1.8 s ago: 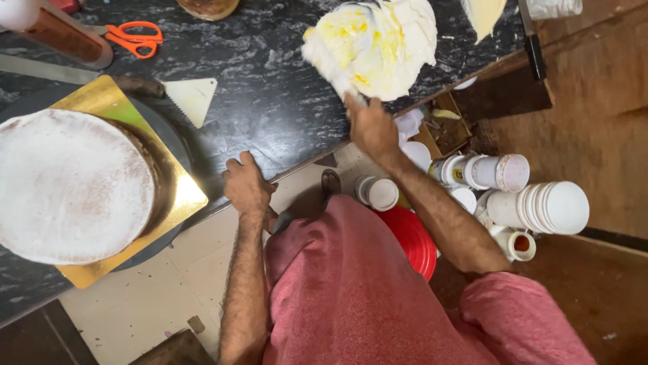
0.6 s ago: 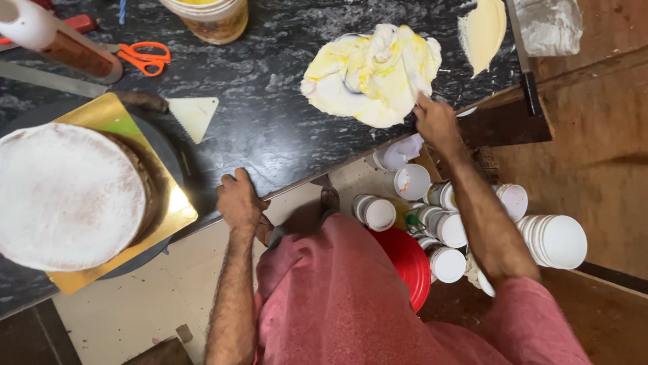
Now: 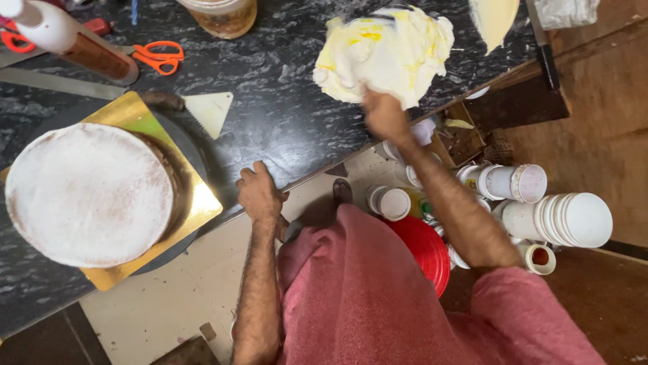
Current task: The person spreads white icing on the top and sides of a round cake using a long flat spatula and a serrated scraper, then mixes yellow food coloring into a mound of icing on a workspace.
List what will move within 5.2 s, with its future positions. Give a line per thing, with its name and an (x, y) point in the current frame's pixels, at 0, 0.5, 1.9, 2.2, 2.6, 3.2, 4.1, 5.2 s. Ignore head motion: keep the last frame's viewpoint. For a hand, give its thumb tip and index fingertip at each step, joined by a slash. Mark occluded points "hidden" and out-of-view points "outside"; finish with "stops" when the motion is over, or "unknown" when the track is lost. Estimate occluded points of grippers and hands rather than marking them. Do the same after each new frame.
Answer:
long flat spatula with blue handle: (362, 86) (387, 116) (339, 125) (395, 84) (386, 103) (413, 94) (350, 132) (426, 90)
right hand: (369, 95)/(370, 96) (404, 141)/(397, 123) (367, 150)/(355, 131) (400, 105)/(394, 96) (402, 130)/(397, 119) (423, 121)/(422, 97) (371, 153)/(374, 146) (432, 107)/(429, 98)

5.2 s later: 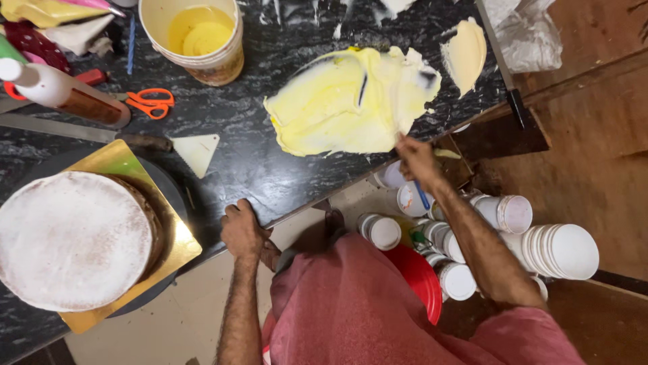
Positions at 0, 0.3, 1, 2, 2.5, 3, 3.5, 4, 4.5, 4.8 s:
long flat spatula with blue handle: (399, 130) (416, 90) (414, 124) (454, 109) (288, 175) (391, 140) (393, 86) (368, 126) (393, 117) (349, 160)
mound of yellow-tinted icing: (352, 101) (351, 103) (351, 101) (355, 108) (347, 93) (349, 96) (336, 97) (342, 90) stops
right hand: (405, 146)/(402, 137) (414, 115)/(411, 107) (415, 147)/(409, 130) (459, 130)/(463, 111) (307, 190)/(307, 167) (412, 172)/(408, 153) (410, 119)/(410, 95) (394, 144)/(387, 136) (417, 147)/(398, 127) (376, 192)/(366, 169)

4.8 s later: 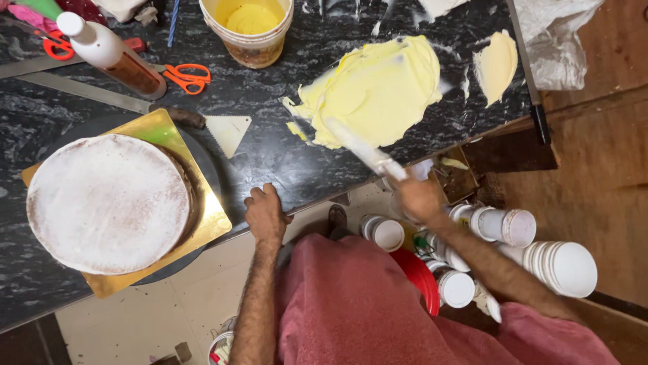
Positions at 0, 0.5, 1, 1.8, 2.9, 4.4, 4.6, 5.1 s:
long flat spatula with blue handle: (373, 157) (403, 115) (402, 133) (352, 137) (418, 107) (447, 121) (420, 103) (334, 177)
mound of yellow-tinted icing: (373, 91) (366, 92) (375, 91) (386, 87) (375, 90) (385, 79) (379, 84) (425, 83)
right hand: (396, 191)/(389, 167) (410, 159)/(403, 133) (431, 154)/(429, 140) (378, 161)/(372, 150) (410, 140)/(410, 122) (450, 150)/(452, 128) (425, 129)/(432, 106) (361, 191)/(351, 170)

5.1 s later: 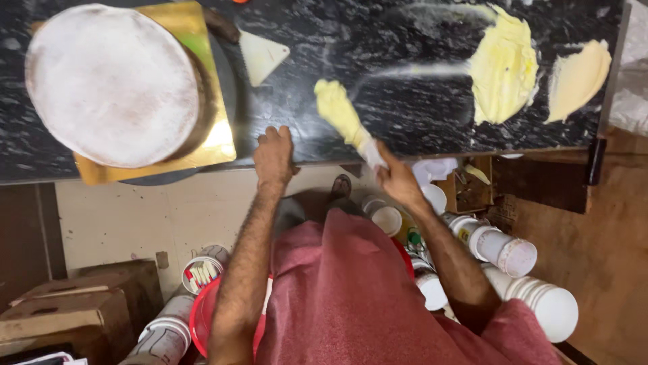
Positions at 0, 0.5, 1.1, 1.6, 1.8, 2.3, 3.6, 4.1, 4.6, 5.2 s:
long flat spatula with blue handle: (359, 137) (522, 122) (416, 106) (416, 106) (418, 109) (398, 116) (429, 129) (601, 93) outside (613, 18)
mound of yellow-tinted icing: (503, 69) (523, 72) (502, 70) stops
left hand: (296, 167)/(284, 137) (304, 162)/(293, 129) (299, 159)/(287, 127) (302, 164)/(288, 132) (303, 165)/(289, 132) (302, 167)/(288, 134) (300, 161)/(284, 126) outside outside outside
right hand: (382, 162)/(381, 136) (507, 161)/(514, 138) (448, 167)/(470, 123) (459, 140)/(460, 131) (402, 162)/(423, 131) (409, 171)/(408, 141) (433, 179)/(436, 151) (573, 153)/(558, 152) outside (627, 54)/outside

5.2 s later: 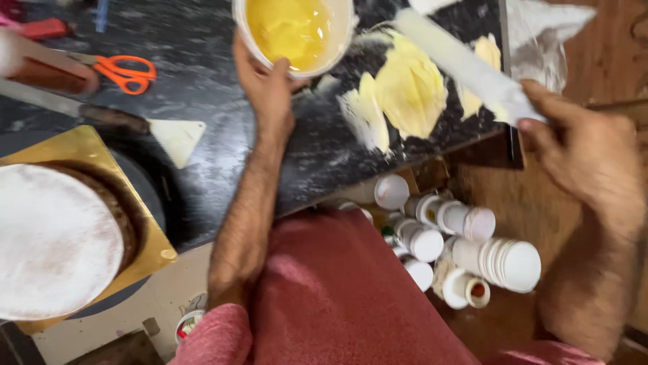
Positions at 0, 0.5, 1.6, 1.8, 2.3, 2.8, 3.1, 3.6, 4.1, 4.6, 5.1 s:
long flat spatula with blue handle: (496, 91) (563, 140) (395, 116) (431, 118) (405, 126) (385, 139) (427, 132) (395, 100) (336, 138) (336, 151) (420, 156)
mound of yellow-tinted icing: (409, 89) (409, 89) (405, 88) (399, 79) (395, 89) (383, 82) (381, 80) (388, 84) (381, 79) (368, 85) (370, 84)
white plastic tub of yellow coloring: (294, 28) (206, 19) (189, 3) stops
left hand: (285, 61)/(242, 23) (195, 40)/(153, 16) (267, 194)/(253, 182) (258, 189)/(246, 178) (258, 189)/(245, 181) (254, 186)/(238, 180) (257, 185)/(240, 181) stops
right hand: (516, 123)/(525, 81) (575, 177)/(596, 145) (412, 144)/(407, 130) (429, 157)/(425, 134) (398, 154)/(398, 133) (396, 163)/(390, 146) (429, 153)/(425, 155) (409, 125)/(405, 122) (362, 160)/(354, 155) (354, 170)/(345, 153) (433, 191)/(427, 188)

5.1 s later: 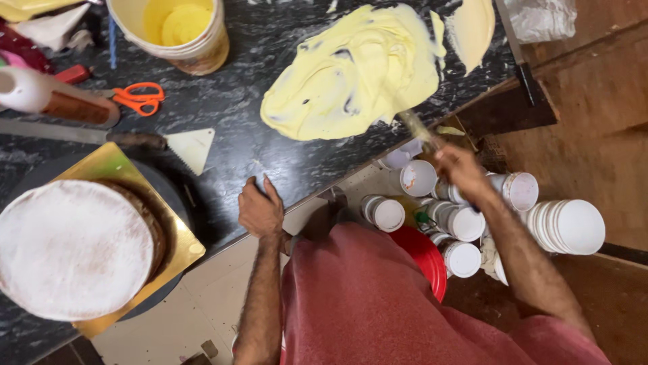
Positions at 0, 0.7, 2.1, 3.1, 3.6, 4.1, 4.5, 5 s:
long flat spatula with blue handle: (415, 127) (385, 109) (357, 103) (382, 112) (412, 121) (395, 87) (381, 97) (385, 112)
mound of yellow-tinted icing: (354, 73) (358, 74) (343, 83) (349, 92) (355, 74) (349, 79) (345, 80) (340, 74)
right hand: (435, 155)/(429, 155) (413, 128)/(401, 108) (377, 133)/(371, 109) (413, 129)/(402, 113) (424, 139)/(410, 123) (394, 122)/(388, 115) (383, 133)/(384, 115) (394, 136)/(391, 132)

